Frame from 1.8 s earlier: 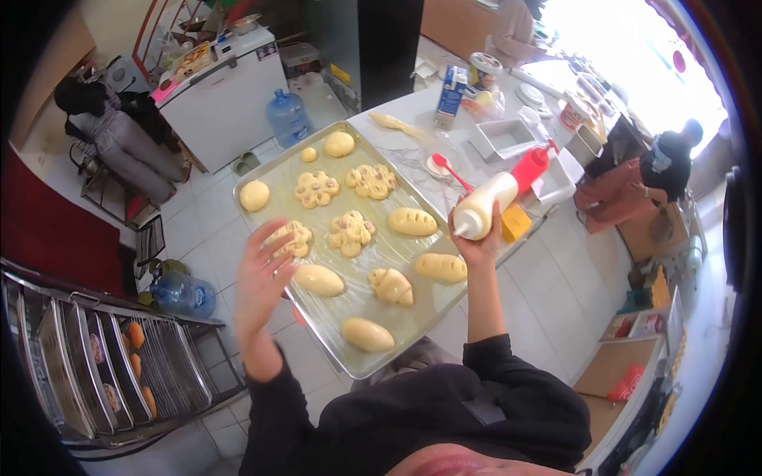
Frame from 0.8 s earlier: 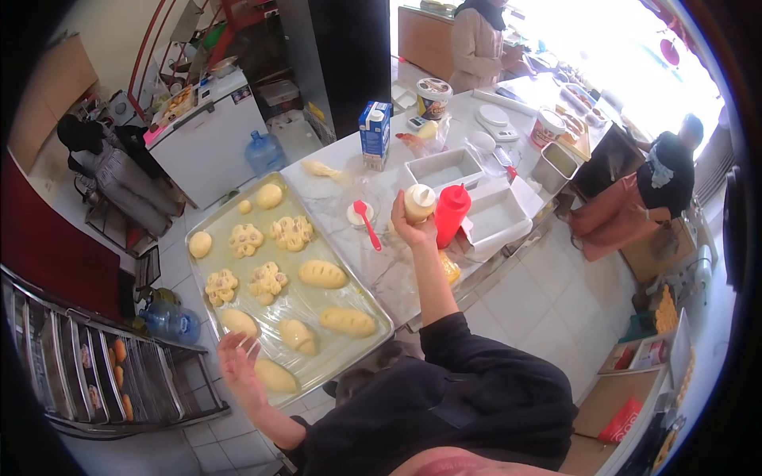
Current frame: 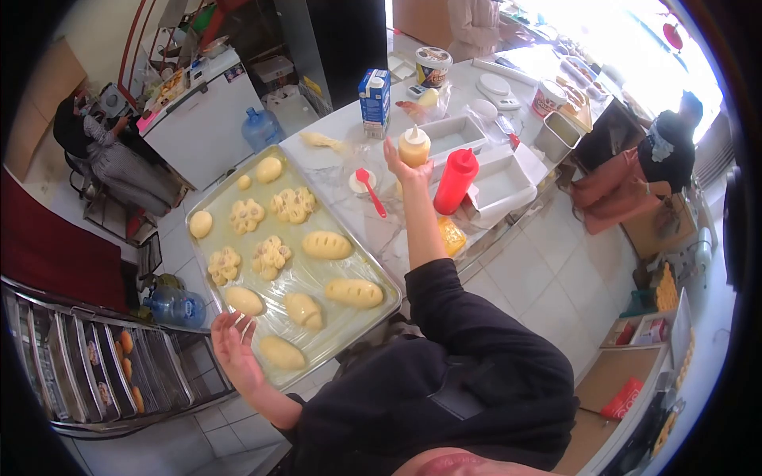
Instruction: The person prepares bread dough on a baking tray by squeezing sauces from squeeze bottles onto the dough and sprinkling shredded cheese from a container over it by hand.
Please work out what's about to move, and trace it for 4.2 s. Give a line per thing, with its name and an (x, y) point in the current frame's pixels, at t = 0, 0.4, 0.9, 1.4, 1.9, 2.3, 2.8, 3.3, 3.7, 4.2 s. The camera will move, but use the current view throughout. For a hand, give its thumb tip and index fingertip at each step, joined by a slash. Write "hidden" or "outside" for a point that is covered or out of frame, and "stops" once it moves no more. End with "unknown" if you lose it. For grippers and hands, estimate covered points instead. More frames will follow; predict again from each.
red squeeze bottle: (455, 182) (457, 177) (445, 188) (407, 209) (293, 224) (248, 174) (256, 160) (247, 163) (251, 180) (251, 180)
left hand: (232, 329)/(223, 311) (229, 328)/(223, 313) (210, 337)/(204, 321) (165, 368)/(163, 357) (167, 386)/(167, 380) (194, 397)/(194, 393) (207, 386)/(207, 382) (304, 406)/(306, 403) (294, 402)/(295, 399) (300, 406)/(301, 402)
right hand: (431, 152)/(401, 141) (475, 188)/(458, 170) (470, 182)/(451, 170) (377, 219)/(407, 190) (278, 231)/(297, 211) (234, 187)/(252, 162) (248, 176)/(262, 157) (243, 181)/(252, 162) (250, 196)/(256, 180) (249, 195)/(259, 179)

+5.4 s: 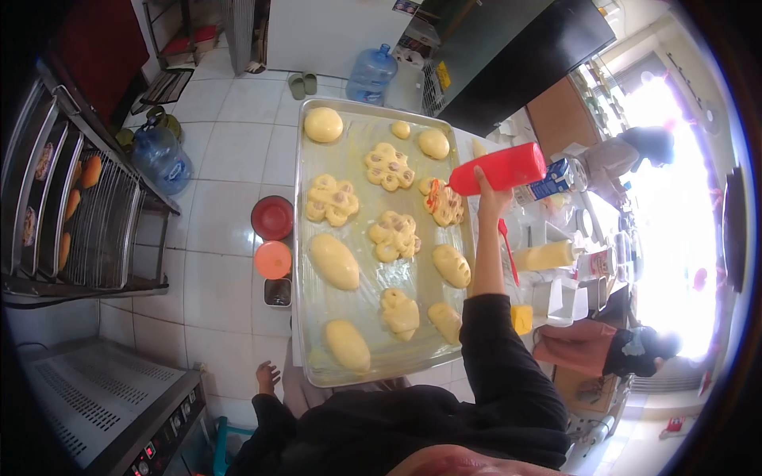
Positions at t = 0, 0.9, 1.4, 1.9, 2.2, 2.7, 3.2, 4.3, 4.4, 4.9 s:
red squeeze bottle: (497, 170) (507, 190) (518, 189) (521, 188) (518, 206) (512, 189) (526, 197) (442, 143) (437, 138) (434, 124)
right hand: (478, 170)/(491, 167) (487, 191)/(501, 187) (499, 188)/(512, 187) (504, 185)/(517, 186) (500, 203)/(513, 203) (492, 188)/(507, 187) (512, 188)/(523, 186) (414, 148)/(432, 139) (414, 147)/(433, 138) (408, 133)/(427, 123)

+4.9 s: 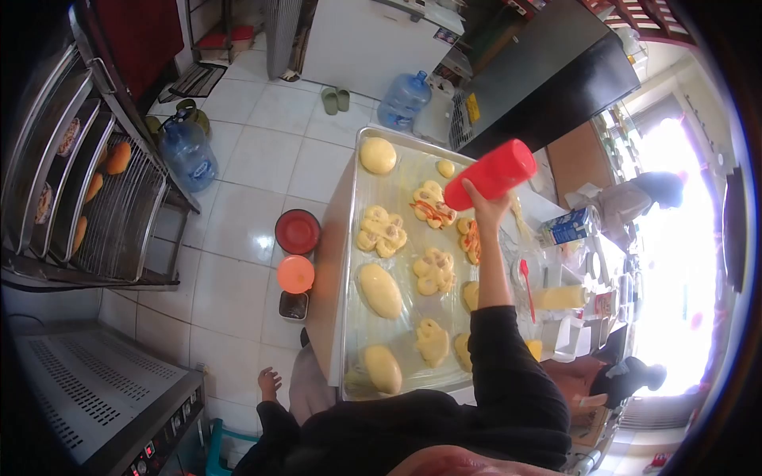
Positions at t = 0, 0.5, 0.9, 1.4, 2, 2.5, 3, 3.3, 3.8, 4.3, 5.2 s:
red squeeze bottle: (489, 176) (492, 168) (502, 172) (489, 153) (478, 150) (509, 182) (503, 237) (503, 244) (504, 260) (504, 274) (521, 266)
right hand: (467, 182)/(482, 173) (470, 175)/(484, 166) (481, 176)/(495, 171) (469, 159)/(483, 155) (457, 156)/(475, 151) (489, 182)/(502, 177) (478, 240)/(494, 234) (478, 246)/(496, 237) (481, 261)/(501, 252) (485, 273)/(503, 264) (500, 265)/(518, 260)

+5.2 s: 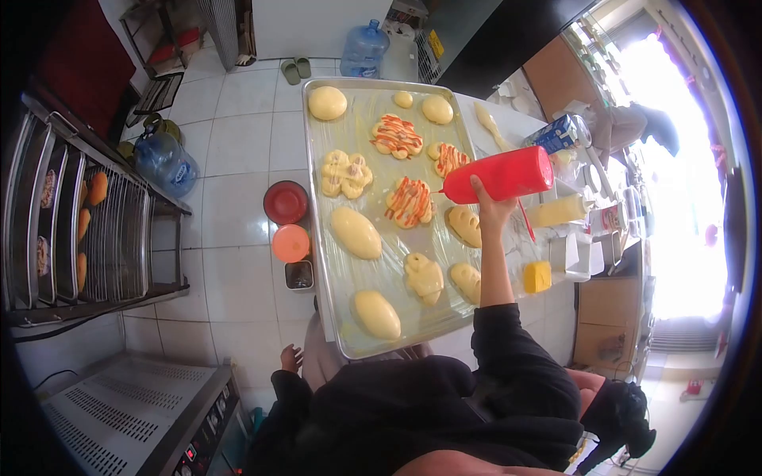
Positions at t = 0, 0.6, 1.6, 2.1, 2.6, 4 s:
red squeeze bottle: (497, 176) (493, 195) (379, 116) (380, 127) (399, 119) (410, 140)
left hand: (292, 345)/(292, 342) (290, 351)/(290, 348) (294, 362)/(294, 357) (289, 359)/(290, 355) stops
right hand: (472, 179)/(492, 171) (471, 198)/(487, 189) (351, 133)/(369, 116) (355, 141)/(372, 121) (372, 132)/(391, 113) (388, 150)/(406, 136)

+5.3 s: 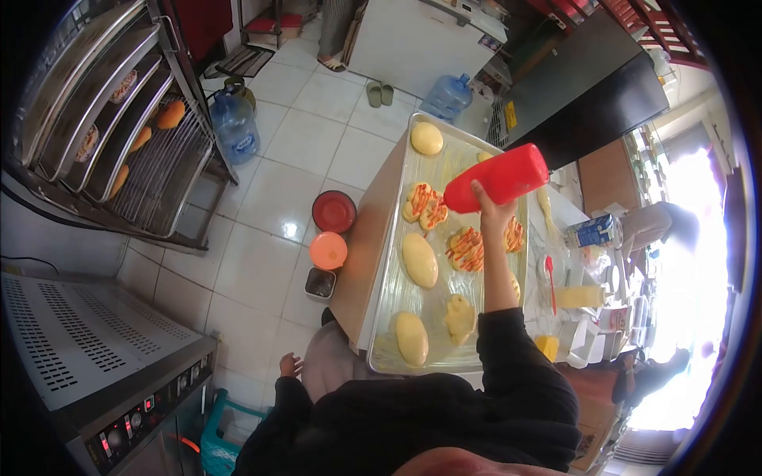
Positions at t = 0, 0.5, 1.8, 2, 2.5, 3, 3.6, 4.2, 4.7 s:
red squeeze bottle: (495, 180) (530, 176) (488, 180) (489, 179) (485, 184) (541, 207) (575, 335) (573, 319) (573, 322)
left hand: (292, 353)/(293, 351) (289, 352)/(289, 349) (292, 352)/(291, 348) (292, 352)/(292, 348) (290, 352)/(291, 349) (278, 338)/(279, 336) (241, 267)/(225, 255) (402, 360)/(386, 350) (532, 317)/(529, 300)
right hand: (476, 183)/(491, 175) (507, 174)/(520, 168) (463, 189)/(479, 181) (464, 187)/(480, 179) (460, 193)/(473, 184) (541, 200)/(541, 195) (584, 342)/(578, 323) (575, 330)/(576, 313) (613, 354)/(606, 356)

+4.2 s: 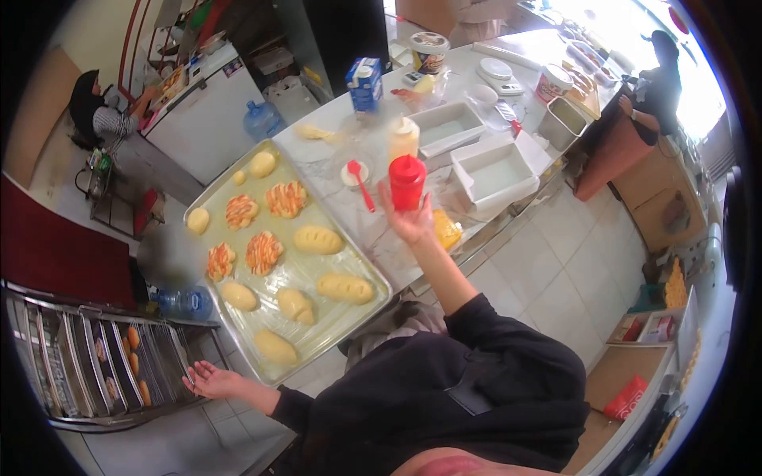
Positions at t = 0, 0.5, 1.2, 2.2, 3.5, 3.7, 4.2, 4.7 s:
metal container of shredded cheese: (562, 123) (564, 123) (603, 175) (205, 369) (206, 352) (200, 361) (197, 372) (195, 372)
left hand: (191, 377)/(183, 376) (204, 303)/(190, 298) (196, 323)/(188, 315) (208, 402)/(195, 381) (208, 380)/(200, 371) (204, 389)/(197, 381) (202, 398)/(195, 389) (200, 398)/(193, 389)
right hand: (427, 188)/(397, 178) (573, 126)/(571, 136) (598, 210)/(606, 200) (194, 400)/(177, 384) (199, 284)/(199, 280) (243, 257)/(244, 252) (248, 244)/(248, 238) (252, 236)/(252, 231)

